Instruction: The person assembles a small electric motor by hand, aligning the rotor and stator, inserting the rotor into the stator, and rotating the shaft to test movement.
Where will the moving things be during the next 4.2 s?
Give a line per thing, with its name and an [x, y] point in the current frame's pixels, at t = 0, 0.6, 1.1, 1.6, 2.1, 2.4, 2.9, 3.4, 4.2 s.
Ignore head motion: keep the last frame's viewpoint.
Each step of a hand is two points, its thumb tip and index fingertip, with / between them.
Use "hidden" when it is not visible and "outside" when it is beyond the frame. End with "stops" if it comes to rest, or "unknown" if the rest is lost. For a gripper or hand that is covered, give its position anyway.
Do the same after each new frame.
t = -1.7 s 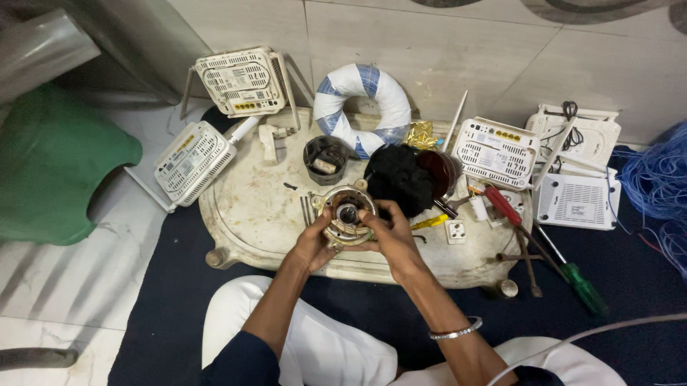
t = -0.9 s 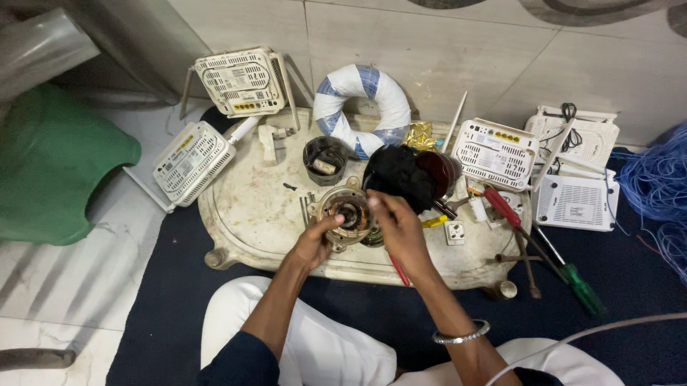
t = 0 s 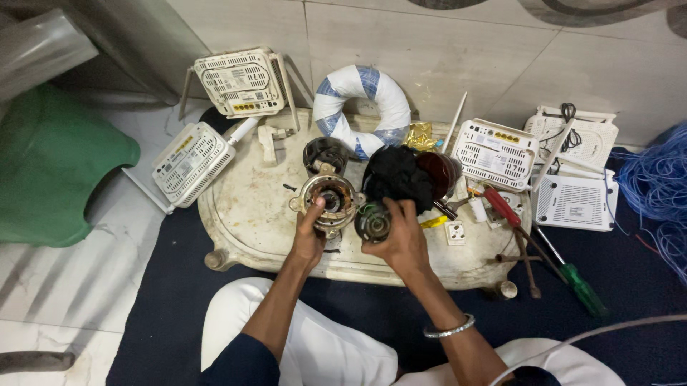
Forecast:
flanged motor stator housing: [327, 203] [313, 200] [322, 202] [326, 203] [326, 203] [323, 202] [326, 202] [330, 204] [332, 205]
dark vented motor end cover: [374, 222] [381, 211] [381, 207] [382, 204] [378, 206] [376, 206] [379, 203] [378, 202] [374, 210]
left hand: [321, 201]/[332, 192] [303, 198]/[317, 186] [323, 207]/[322, 189] [332, 210]/[329, 191] [333, 211]/[331, 192] [329, 210]/[329, 192] [333, 212]/[332, 193] [342, 216]/[338, 200] [336, 208]/[335, 193]
right hand: [366, 247]/[387, 199] [370, 234]/[394, 184] [368, 227]/[392, 182] [367, 226]/[393, 181] [362, 228]/[389, 181] [361, 229]/[388, 181] [365, 224]/[392, 178] [364, 226]/[389, 179] [361, 227]/[381, 183]

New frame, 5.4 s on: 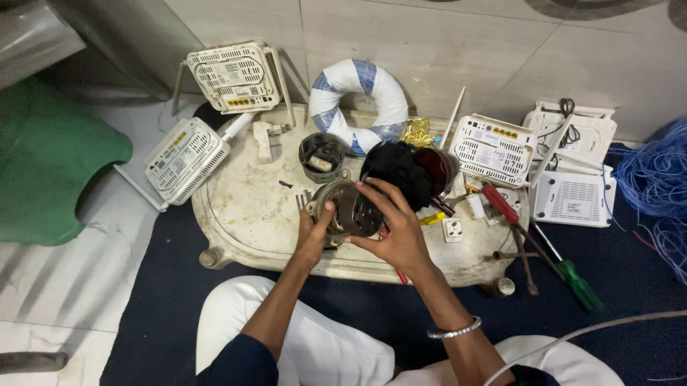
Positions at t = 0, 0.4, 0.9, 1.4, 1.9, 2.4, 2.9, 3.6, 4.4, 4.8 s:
dark vented motor end cover: [360, 211] [359, 210] [355, 209] [343, 204] [337, 201] [337, 201] [335, 196] [339, 201] [350, 208] [351, 210]
left hand: [331, 202]/[336, 198] [321, 201]/[334, 197] [323, 201]/[337, 196] [307, 194]/[336, 189] [305, 189]/[331, 186] [307, 189]/[332, 185] [304, 189]/[327, 182] [308, 192]/[326, 186] [321, 195]/[333, 189] [320, 196]/[334, 192]
right hand: [346, 244]/[357, 184] [346, 243]/[361, 181] [342, 239]/[367, 188] [352, 238]/[357, 200] [359, 224]/[354, 216] [368, 211]/[364, 207] [372, 207]/[369, 204] [387, 196]/[379, 202] [356, 239]/[363, 199] [354, 243]/[364, 190]

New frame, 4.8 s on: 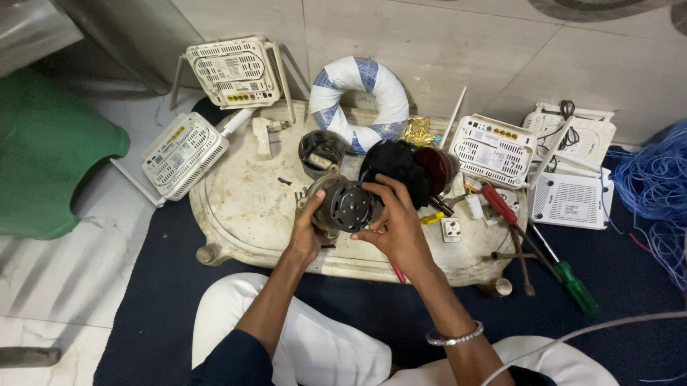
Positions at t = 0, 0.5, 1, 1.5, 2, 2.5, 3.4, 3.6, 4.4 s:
dark vented motor end cover: [351, 207] [356, 208] [358, 207] [359, 208] [364, 210] [356, 216] [347, 222] stops
left hand: [319, 193]/[333, 189] [324, 193]/[339, 188] [329, 200]/[332, 192] [311, 190]/[339, 188] [330, 195]/[353, 195] [326, 193]/[347, 192] stops
right hand: [353, 240]/[364, 187] [345, 242]/[366, 176] [349, 240]/[368, 175] [356, 238]/[365, 175] [358, 240]/[366, 179] [356, 247]/[351, 186] [345, 255]/[343, 194] [348, 255]/[345, 191] [352, 253]/[348, 191]

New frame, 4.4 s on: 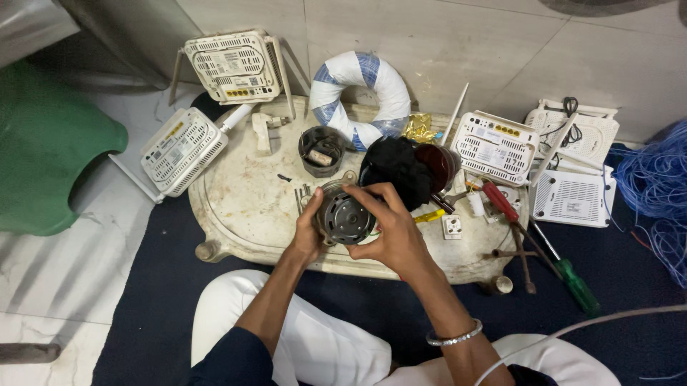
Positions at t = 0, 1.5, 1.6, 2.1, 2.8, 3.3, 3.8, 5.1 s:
flanged motor stator housing: [337, 211] [332, 206] [332, 206] [333, 206] [334, 207] [334, 204] [332, 200] [330, 198]
dark vented motor end cover: [348, 217] [349, 213] [349, 213] [351, 214] [355, 210] [353, 209] [343, 201] [341, 198]
left hand: [316, 189]/[345, 190] [298, 192]/[340, 180] [298, 192]/[340, 180] [305, 189]/[342, 183] [310, 191]/[340, 180] [339, 209]/[340, 195] [320, 208]/[336, 194] [324, 213]/[328, 190]
right hand: [351, 251]/[347, 189] [354, 245]/[349, 197] [355, 244]/[349, 198] [355, 241]/[347, 200] [337, 237]/[374, 194] [338, 241]/[370, 183] [340, 235]/[364, 196] [365, 224]/[372, 219]

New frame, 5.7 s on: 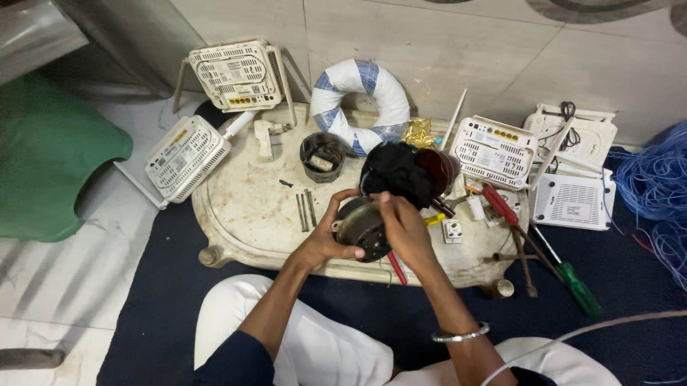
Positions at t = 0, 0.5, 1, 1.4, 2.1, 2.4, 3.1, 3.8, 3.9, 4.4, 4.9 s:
flanged motor stator housing: [355, 221] [360, 217] [374, 221] [381, 216] [372, 214] stops
dark vented motor end cover: [369, 236] [364, 234] [375, 233] [384, 229] [375, 226] [373, 226] [374, 228] [380, 236] stops
left hand: [362, 256]/[356, 193] [353, 232]/[352, 200] [335, 208]/[360, 211] [362, 228]/[366, 201] [362, 223]/[365, 204] [358, 222]/[362, 202] [365, 228]/[360, 195] [379, 250]/[368, 198] [383, 254]/[370, 197] [385, 253]/[356, 208] [379, 246]/[353, 203]
right hand: [386, 194]/[374, 199] [407, 193]/[371, 197] [424, 196]/[402, 203] [439, 193]/[399, 197] [414, 191]/[386, 200] [408, 191]/[379, 201] [401, 197]/[376, 200] [406, 194]/[381, 201] [407, 198]/[382, 202] [415, 199]/[386, 196] [402, 200]/[382, 193]

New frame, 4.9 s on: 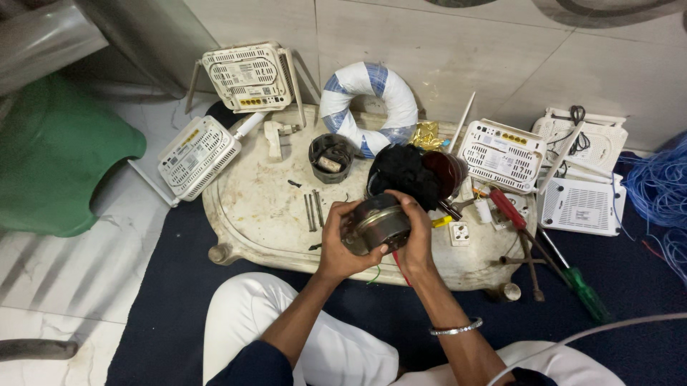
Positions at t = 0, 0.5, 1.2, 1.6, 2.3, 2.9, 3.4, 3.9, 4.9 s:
flanged motor stator housing: [377, 218] [371, 215] [360, 207] [372, 208] [367, 212] [352, 217] [345, 217] stops
dark vented motor end cover: [386, 232] [379, 229] [367, 215] [389, 204] [392, 210] [376, 218] [366, 218] stops
left hand: [385, 246]/[359, 203] [380, 241]/[358, 189] [358, 212]/[351, 195] [349, 207]/[362, 194] [359, 225]/[357, 185] [349, 212]/[351, 193] [339, 206]/[348, 197] [336, 206]/[355, 206] [347, 210]/[348, 192]
right hand: [409, 200]/[388, 193] [392, 205]/[390, 188] [368, 213]/[369, 191] [367, 220]/[390, 179] [398, 207]/[387, 188] [380, 210]/[376, 199] [363, 229]/[371, 196] [357, 251]/[363, 195] [365, 232]/[371, 200]

